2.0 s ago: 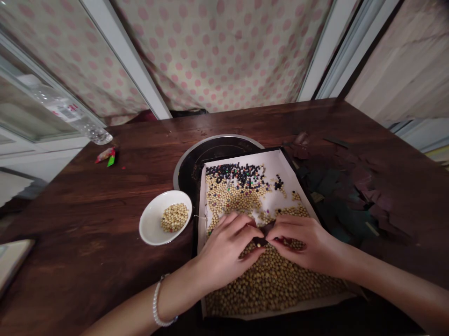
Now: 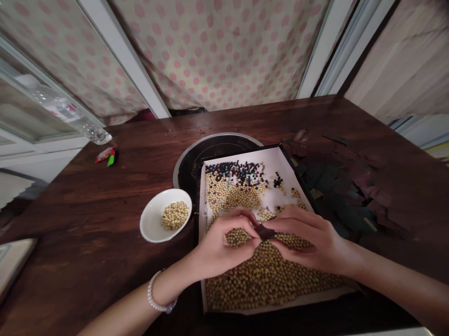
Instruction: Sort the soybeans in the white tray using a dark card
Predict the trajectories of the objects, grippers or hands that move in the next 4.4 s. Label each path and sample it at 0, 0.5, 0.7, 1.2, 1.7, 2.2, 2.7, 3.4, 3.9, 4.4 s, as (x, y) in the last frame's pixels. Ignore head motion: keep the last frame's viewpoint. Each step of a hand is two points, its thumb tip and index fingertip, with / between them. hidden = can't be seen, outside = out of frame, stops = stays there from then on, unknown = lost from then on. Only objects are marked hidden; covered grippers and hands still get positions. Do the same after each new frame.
dark brown card: (265, 231) (267, 228) (265, 230) (266, 230) (251, 232) (253, 233) (257, 243) (258, 233) stops
single yellow soybean: hidden hidden hidden hidden hidden (257, 241) (257, 231) (258, 231) (259, 229) (260, 222)
left hand: (258, 241)/(262, 246) (255, 240)/(259, 244) (256, 238)/(261, 238) (256, 242)/(257, 237) (261, 256)/(255, 214) (256, 252)/(260, 213) (262, 265)/(268, 222) (258, 251)/(265, 220) stops
right hand: (278, 242)/(265, 231) (280, 239)/(272, 243) (277, 232)/(270, 237) (285, 226)/(284, 231) (281, 228)/(281, 233) (276, 237)/(277, 243) (279, 236)/(275, 242) (277, 229)/(276, 237) (280, 232)/(278, 240) (281, 231)/(281, 240)

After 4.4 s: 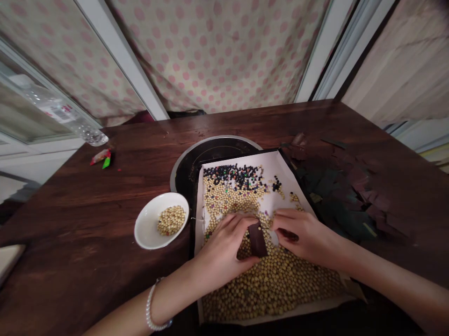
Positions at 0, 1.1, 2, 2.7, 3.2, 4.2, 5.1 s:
dark brown card: (257, 240) (256, 239) (257, 238) (258, 242) (256, 244) (238, 229) (243, 226)
white tray of soybeans: (260, 234) (260, 234) (260, 234) (260, 234) (260, 234) (247, 221) (239, 192)
single yellow soybean: (259, 228) (259, 242) (257, 251) (259, 252) (257, 226) hidden hidden
left hand: (256, 259)/(263, 226) (254, 259)/(263, 228) (254, 258)/(261, 224) (257, 262)/(262, 228) (255, 263)/(262, 227) (238, 245)/(237, 207) (241, 242)/(243, 211)
right hand: (280, 237)/(280, 246) (283, 243)/(284, 251) (277, 250)/(277, 257) (281, 249)/(282, 260) (281, 236)/(280, 245) (278, 255)/(270, 254) (268, 217)/(264, 225)

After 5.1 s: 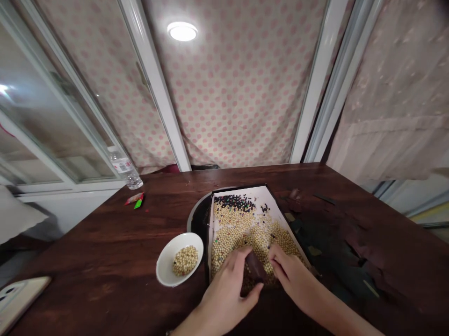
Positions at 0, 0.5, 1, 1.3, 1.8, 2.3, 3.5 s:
dark brown card: (255, 268) (255, 279) (257, 288) (254, 278) (258, 291) (258, 290) (248, 273)
single yellow soybean: hidden hidden (257, 272) (257, 292) (260, 274) (260, 276) hidden
left hand: (253, 286)/(254, 252) (247, 302)/(251, 259) (247, 315)/(256, 261) (246, 304)/(254, 258) (249, 316)/(258, 267) (251, 314)/(258, 266) (240, 290)/(246, 255)
right hand: (276, 262)/(273, 271) (277, 282)/(270, 284) (274, 279)/(271, 285) (274, 291)/(273, 301) (278, 284)/(275, 289) (280, 284)/(281, 292) (275, 277)/(276, 286)

